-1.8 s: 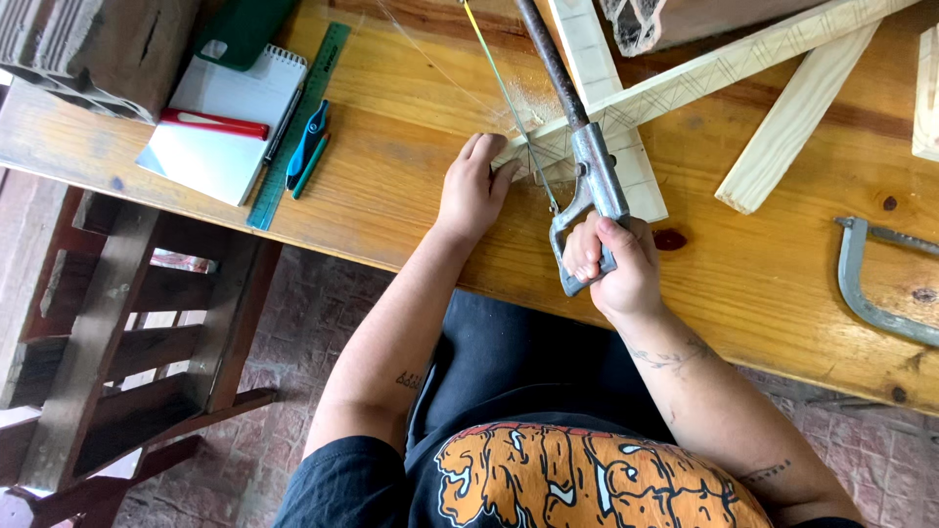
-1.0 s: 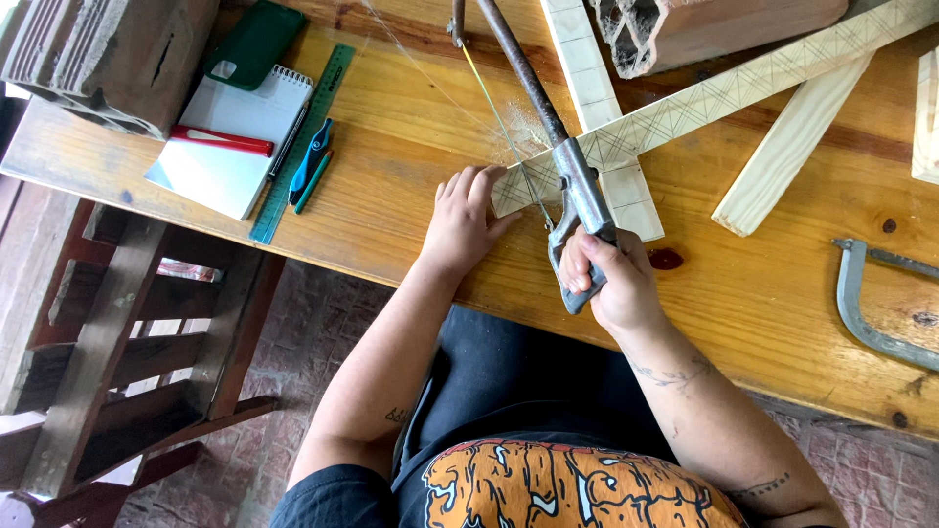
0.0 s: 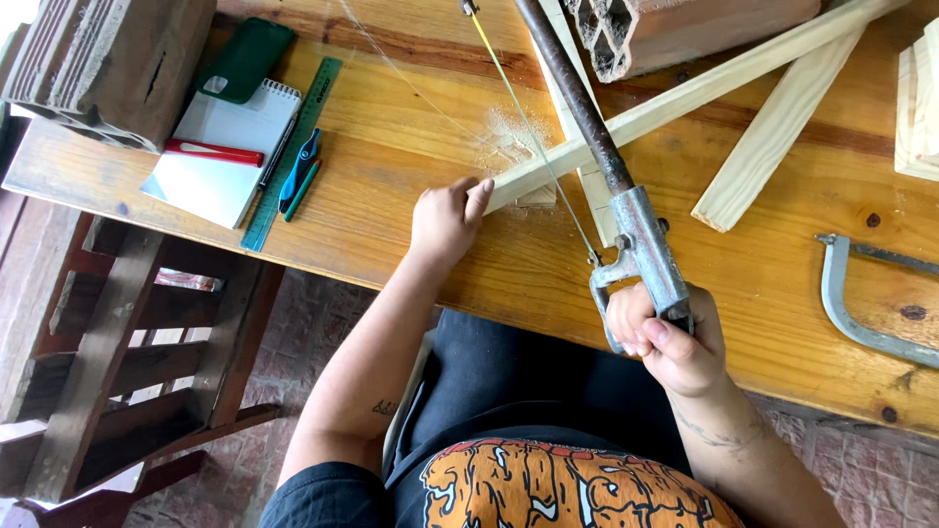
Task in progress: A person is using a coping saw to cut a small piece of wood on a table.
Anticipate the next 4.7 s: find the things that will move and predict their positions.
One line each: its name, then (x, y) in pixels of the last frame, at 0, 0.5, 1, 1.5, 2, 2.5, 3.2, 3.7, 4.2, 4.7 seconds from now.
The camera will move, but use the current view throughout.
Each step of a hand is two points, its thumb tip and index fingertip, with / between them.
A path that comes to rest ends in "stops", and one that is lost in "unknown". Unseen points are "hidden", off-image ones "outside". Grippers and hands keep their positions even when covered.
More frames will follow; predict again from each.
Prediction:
hacksaw with rusty tubular frame: (605, 150) (570, 181) (562, 192) (558, 200) (563, 200) (592, 241) (609, 232) (610, 235) (582, 197) (590, 233)
long wooden strip with zigzag markings: (697, 91) (701, 107) (691, 117) (690, 114) (690, 102) (678, 96) (683, 104) (686, 111) (692, 97) (689, 103)
left hand: (494, 187)/(479, 200) (497, 212)/(491, 185) (487, 216)/(484, 184) (497, 224)/(487, 190) (501, 206)/(480, 186) (498, 191)/(485, 175) (501, 206)/(493, 191) (504, 214)/(497, 198) (503, 216)/(505, 202) (509, 199)/(490, 193)
right hand: (640, 326)/(640, 350) (620, 345)/(627, 371) (611, 342)/(615, 366) (594, 341)/(597, 364) (606, 356)/(608, 382) (636, 403)/(635, 425) (684, 413)/(685, 442) (675, 405)/(668, 433) (630, 351)/(629, 382) (653, 406)/(653, 433)

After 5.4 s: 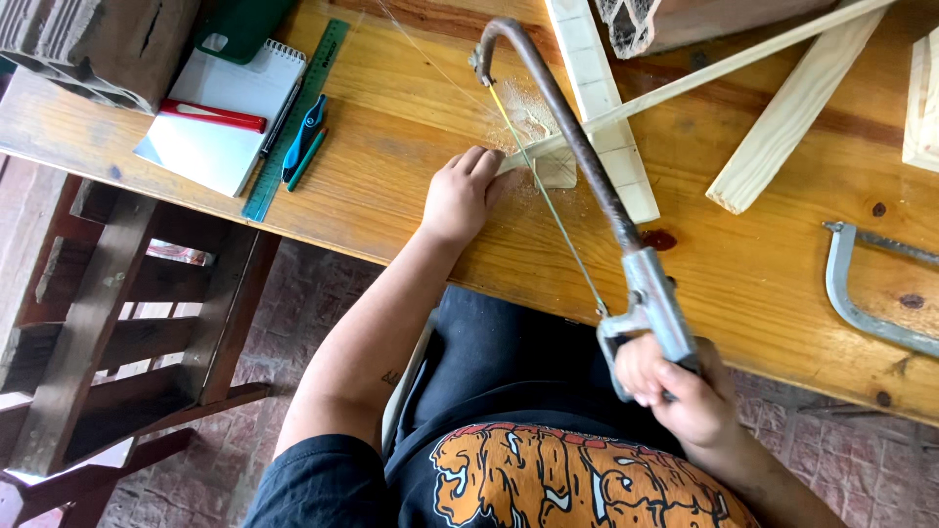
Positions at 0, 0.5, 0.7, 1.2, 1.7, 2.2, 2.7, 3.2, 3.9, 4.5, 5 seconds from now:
hacksaw with rusty tubular frame: (609, 202) (610, 203) (619, 199) (613, 216) (613, 213) (624, 211) (607, 220) (574, 182) (620, 240) (604, 229) (587, 194)
long wooden strip with zigzag markings: (697, 78) (692, 77) (686, 83) (696, 91) (697, 92) (701, 93) (692, 97) (696, 98) (694, 86) stops
left hand: (511, 178)/(503, 162) (508, 168)/(496, 157) (510, 175)/(501, 159) (509, 190)/(501, 154) (516, 186)/(528, 179) (518, 196)/(531, 184) (526, 206)/(501, 153) (527, 203)/(502, 159) (526, 182)/(494, 159) (518, 171)/(492, 150) (535, 191)/(503, 153)
right hand: (658, 368)/(659, 396) (653, 364)/(648, 391) (659, 370)/(650, 396) (654, 376)/(648, 398) (651, 371)/(645, 392) (658, 366)/(652, 388) (646, 370)/(641, 391) (604, 310)/(607, 341) (663, 398)/(665, 422) (650, 388)/(657, 414) (621, 343)/(625, 370)

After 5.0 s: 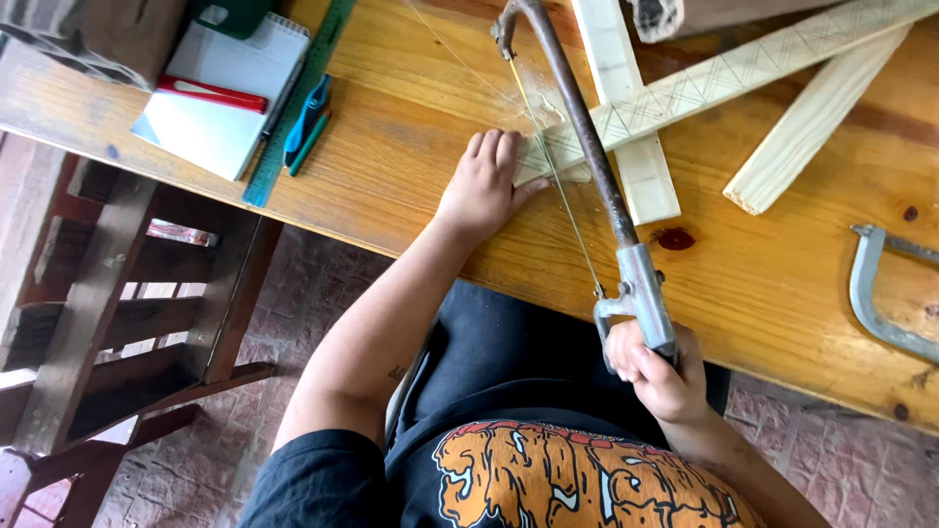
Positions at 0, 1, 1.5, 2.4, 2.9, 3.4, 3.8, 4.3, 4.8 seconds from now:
hacksaw with rusty tubular frame: (607, 191) (649, 253) (644, 248) (629, 208) (644, 230) (627, 226) (630, 240) (602, 132) (612, 165)
long wooden strip with zigzag markings: (722, 76) (726, 75) (730, 77) (741, 77) (734, 86) (729, 89) (723, 97) (730, 100) (732, 96)
left hand: (551, 183)/(519, 142) (545, 172)/(517, 142) (543, 173)/(518, 142) (542, 153)/(524, 138) (556, 185)/(525, 140) (555, 176)/(528, 133) (557, 191)/(534, 143) (561, 208)/(535, 158) (558, 205)/(531, 158)
right hand: (635, 350)/(638, 377) (689, 413)/(688, 436) (682, 410)/(683, 430) (657, 366)/(657, 390) (678, 387)/(673, 410) (655, 384)/(659, 410) (662, 403)/(667, 430) (621, 256)/(624, 294) (631, 305)/(633, 340)

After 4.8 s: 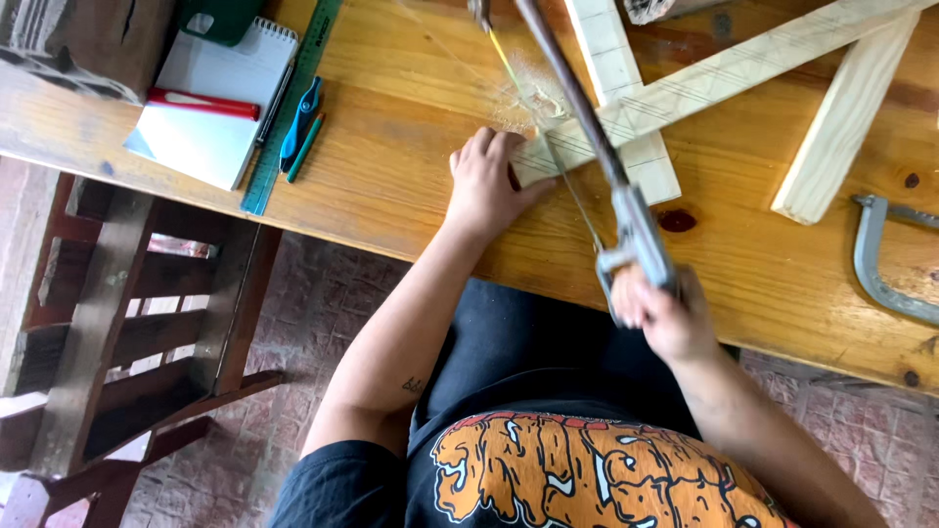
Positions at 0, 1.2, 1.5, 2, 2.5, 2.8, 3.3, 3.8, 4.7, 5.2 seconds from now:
hacksaw with rusty tubular frame: (605, 153) (619, 246) (614, 222) (574, 153) (612, 152) (663, 278) (600, 146) (646, 170) (593, 347) (599, 306)
long wooden strip with zigzag markings: (719, 76) (704, 73) (692, 67) (706, 61) (711, 68) (708, 74) (717, 67) (733, 54) (726, 27) (718, 26)
left hand: (552, 196)/(522, 151) (542, 176)/(513, 134) (533, 176)/(506, 135) (536, 178)/(507, 136) (539, 179)/(509, 135) (540, 175)/(507, 133) (542, 186)/(509, 141) (522, 167)/(502, 117) (475, 105)/(482, 76) (478, 80)/(481, 82)
right hand: (632, 292)/(635, 326) (652, 396)/(660, 419) (645, 368)/(652, 394) (609, 284)/(616, 319) (640, 300)/(643, 334) (715, 440)/(712, 460) (636, 283)/(634, 315) (684, 356)/(689, 367) (776, 421)/(787, 399) (734, 348)/(739, 303)

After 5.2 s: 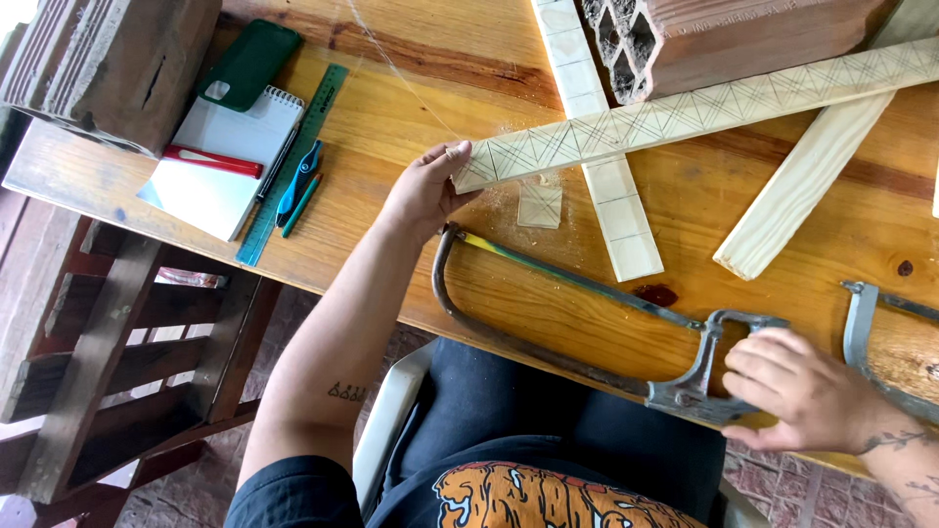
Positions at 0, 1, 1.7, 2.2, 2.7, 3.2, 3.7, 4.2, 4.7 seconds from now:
long wooden strip with zigzag markings: (701, 110) (665, 117) (668, 130) (667, 134) (656, 138) (648, 144) (642, 145) (632, 147) (627, 139)
left hand: (470, 148)/(474, 149) (387, 136)/(441, 152) (447, 146)/(466, 177) (346, 160)/(387, 188) (363, 157)/(384, 209) (380, 167)/(391, 217) (377, 164)/(389, 216) (382, 175)/(395, 219) (364, 155)/(377, 198)
right hand: (722, 429)/(728, 382) (516, 173)/(527, 148) (465, 164)/(510, 178) (450, 142)/(486, 179) (449, 155)/(483, 193) (464, 171)/(487, 193) (461, 167)/(479, 196) (397, 100)/(421, 95) (416, 223)/(418, 163)

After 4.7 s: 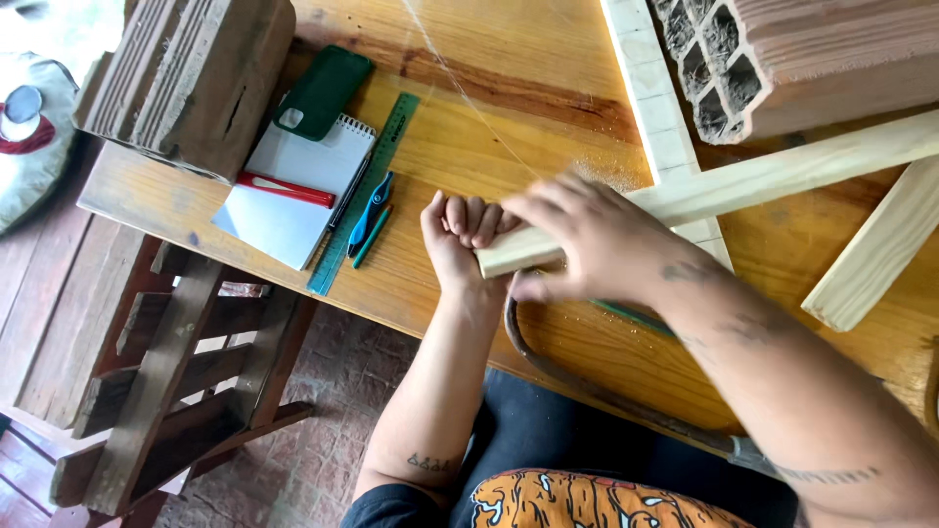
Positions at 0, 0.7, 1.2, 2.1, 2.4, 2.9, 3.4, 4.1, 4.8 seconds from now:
hacksaw with rusty tubular frame: (653, 421) (653, 421) (632, 407) (748, 303) (761, 246) (677, 262) (655, 269) (664, 238) (683, 253)
long wooden strip with zigzag markings: (726, 188) (740, 166) (731, 161) (797, 162) (820, 169) (827, 180) (827, 180) (827, 180) (822, 168)
left hand: (447, 194)/(458, 237) (512, 210)/(516, 206) (513, 208)/(517, 195) (550, 231)/(556, 220) (575, 246)/(571, 227) (724, 441)/(690, 350) (719, 427)/(677, 329) (602, 297)/(593, 261) (587, 269)/(567, 220)
right hand: (508, 271)/(507, 206) (580, 211)/(595, 198) (615, 419)/(632, 396) (766, 348)/(774, 361) (775, 274)/(736, 287) (656, 204)/(644, 215) (695, 306)/(666, 301) (677, 392)/(697, 370) (752, 420)/(702, 394)

